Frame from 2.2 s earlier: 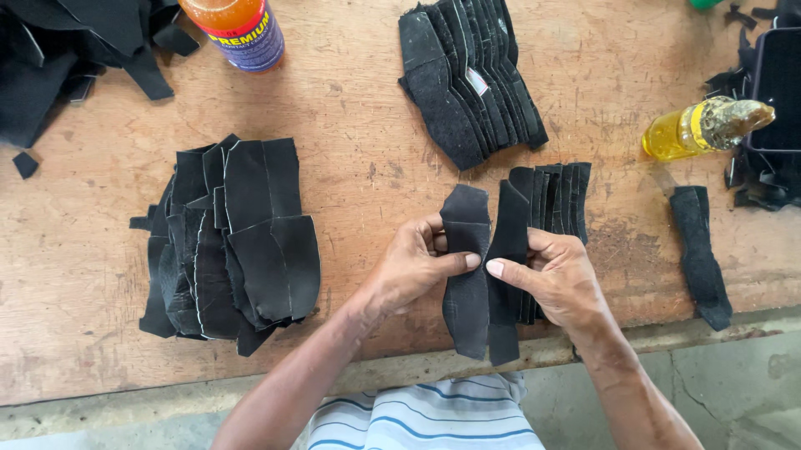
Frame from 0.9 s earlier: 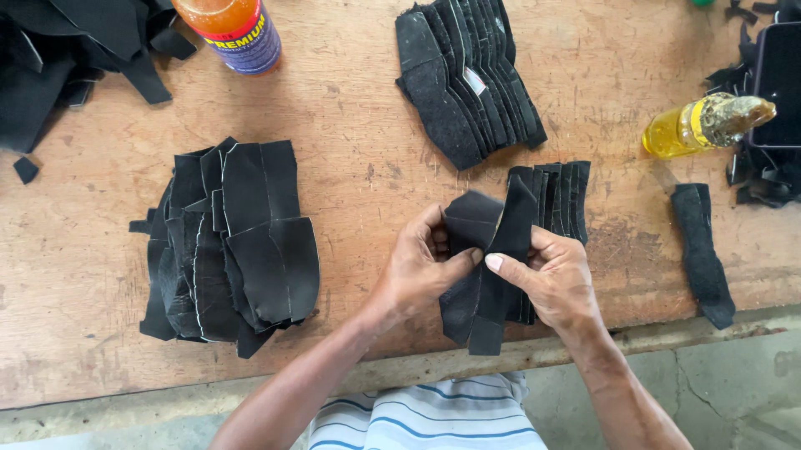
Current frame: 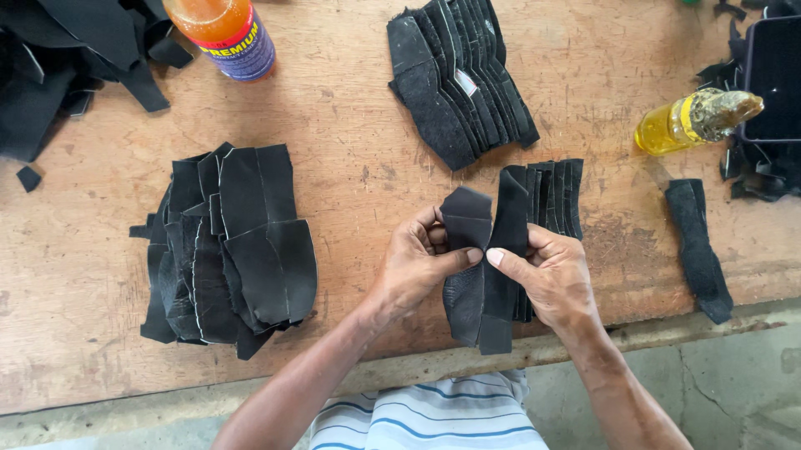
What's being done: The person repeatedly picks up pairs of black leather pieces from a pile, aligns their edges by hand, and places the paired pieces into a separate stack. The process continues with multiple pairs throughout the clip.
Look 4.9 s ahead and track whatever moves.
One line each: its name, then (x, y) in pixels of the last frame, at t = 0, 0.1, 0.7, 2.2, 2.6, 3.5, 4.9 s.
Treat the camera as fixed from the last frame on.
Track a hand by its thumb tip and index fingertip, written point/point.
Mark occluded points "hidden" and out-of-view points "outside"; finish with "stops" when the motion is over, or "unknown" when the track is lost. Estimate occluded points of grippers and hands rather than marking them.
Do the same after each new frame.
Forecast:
joined pair of black leather pieces: (483, 270) (483, 269) (481, 266) (474, 281) (473, 285) (473, 281) (472, 291)
right hand: (493, 255)/(491, 239) (491, 256)/(488, 237) (491, 253)/(489, 234) (491, 249)/(491, 243) (493, 252)/(488, 243) (492, 247)/(494, 225) (488, 251)/(501, 218)

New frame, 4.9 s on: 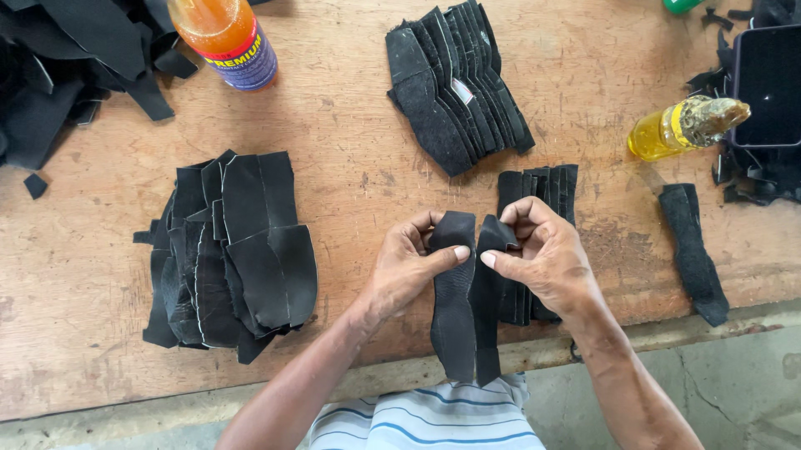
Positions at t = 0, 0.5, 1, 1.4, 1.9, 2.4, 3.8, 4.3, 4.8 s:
right hand: (486, 256)/(499, 224) (485, 253)/(498, 227) (486, 254)/(497, 223) (495, 254)/(493, 223) (489, 250)/(503, 221) (484, 250)/(486, 215) (489, 239)/(499, 219) stops

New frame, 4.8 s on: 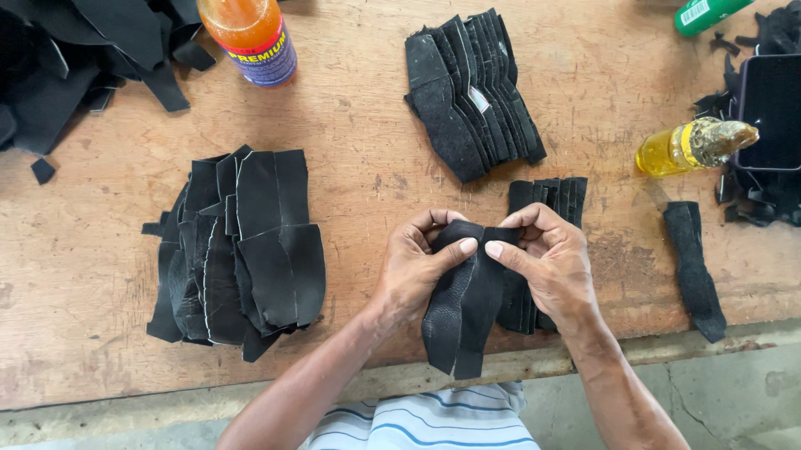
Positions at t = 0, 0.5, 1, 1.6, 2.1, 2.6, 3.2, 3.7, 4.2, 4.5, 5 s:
joined pair of black leather pieces: (466, 296) (465, 296) (467, 302) (476, 303) (486, 296) (512, 261) (486, 280) (477, 286) (472, 283) stops
left hand: (473, 246)/(466, 227) (471, 244)/(466, 226) (476, 254)/(479, 234) (471, 261)/(479, 236) (459, 252)/(459, 228) (468, 273)/(478, 240) (474, 265)/(480, 238) (473, 251)/(475, 228) (467, 248)/(467, 226) stops
right hand: (493, 247)/(504, 228) (493, 245)/(504, 227) (493, 250)/(495, 232) (498, 259)/(496, 228) (504, 249)/(493, 216) (515, 267)/(520, 227) (492, 269)/(492, 242) (491, 259)/(487, 237) (490, 251)/(483, 231) stops

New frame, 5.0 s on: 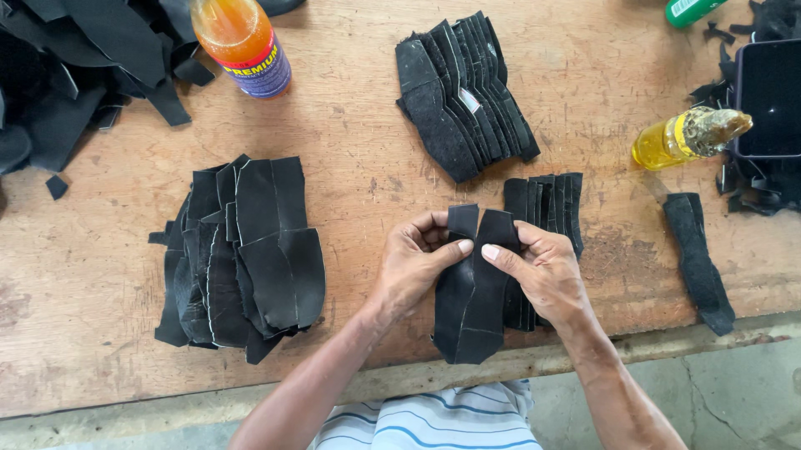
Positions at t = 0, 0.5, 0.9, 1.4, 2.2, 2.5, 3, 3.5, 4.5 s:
joined pair of black leather pieces: (472, 286) (468, 292) (468, 297) (473, 299) (484, 302) (487, 302) (485, 304) (477, 306) (464, 297)
left hand: (468, 245)/(468, 225) (469, 246)/(471, 222) (464, 240)/(466, 213) (467, 245)/(470, 220) (472, 251)/(476, 232) (472, 252)/(479, 236) (466, 248)/(475, 237) (464, 250)/(471, 236) (456, 227)/(459, 221)
right hand: (488, 251)/(481, 231) (491, 245)/(488, 230) (489, 245)/(486, 228) (491, 245)/(489, 231) (492, 244)/(490, 236) (488, 245)/(486, 239) (491, 244)/(485, 243) (482, 241)/(485, 236) (465, 258)/(463, 234)

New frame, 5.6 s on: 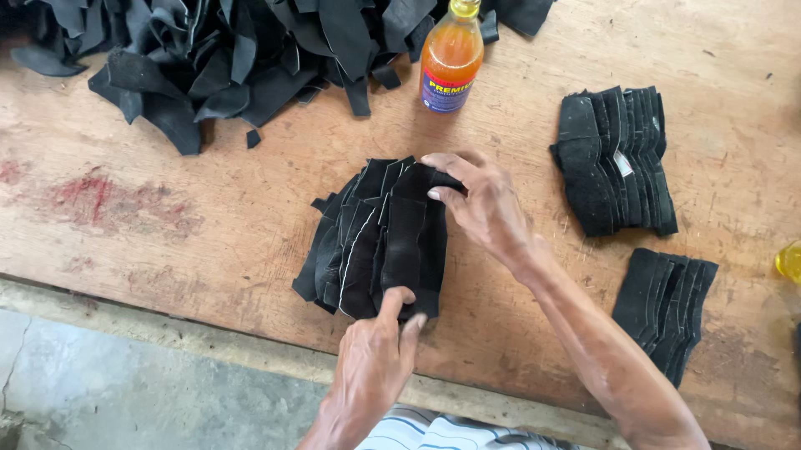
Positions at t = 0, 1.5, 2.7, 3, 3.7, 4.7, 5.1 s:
wide black leather strip: (581, 165) (581, 165) (545, 315) (529, 299) (523, 272) (524, 291) (540, 300)
narrow black leather strip: (637, 300) (637, 300) (637, 300) (637, 300) (654, 342) (624, 321) (635, 327)
left hand: (416, 320)/(407, 302) (574, 239)/(575, 179) (522, 157)/(526, 150) (551, 237)/(553, 211) (603, 297)/(605, 283) (533, 284)/(517, 247) (551, 294)/(555, 277)
right hand: (432, 190)/(427, 153) (616, 243)/(621, 212) (588, 213)/(596, 175) (641, 227)/(641, 201) (629, 300)/(645, 267) (595, 320)/(599, 300) (603, 324)/(606, 306)

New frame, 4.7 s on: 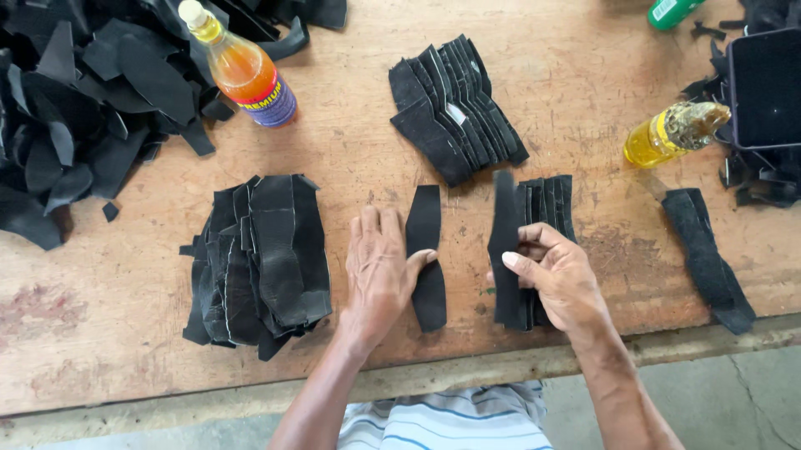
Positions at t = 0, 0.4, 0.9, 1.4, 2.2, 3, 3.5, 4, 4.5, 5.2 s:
wide black leather strip: (425, 256) (450, 258) (460, 265) (465, 267) (464, 266) (465, 269) (467, 269) (464, 273) stops
narrow black leather strip: (504, 250) (513, 251) (500, 258) (493, 258) (492, 259) (492, 262) (493, 264) (491, 267) stops
left hand: (432, 247)/(402, 219) (456, 249)/(457, 232) (463, 265)/(471, 238) (467, 269)/(473, 240) (469, 268)/(474, 237) (476, 271)/(474, 243) (472, 270)/(478, 246) (474, 273)/(479, 247) (470, 264)/(471, 239) (473, 269)/(474, 246)
right hand: (504, 257)/(505, 237) (511, 257)/(511, 240) (505, 265)/(507, 251) (500, 267)/(500, 250) (496, 267)/(499, 252) (494, 273)/(502, 263) (496, 278)/(495, 260) (494, 280)/(492, 262) (488, 267)/(490, 254) (488, 269)/(489, 255)

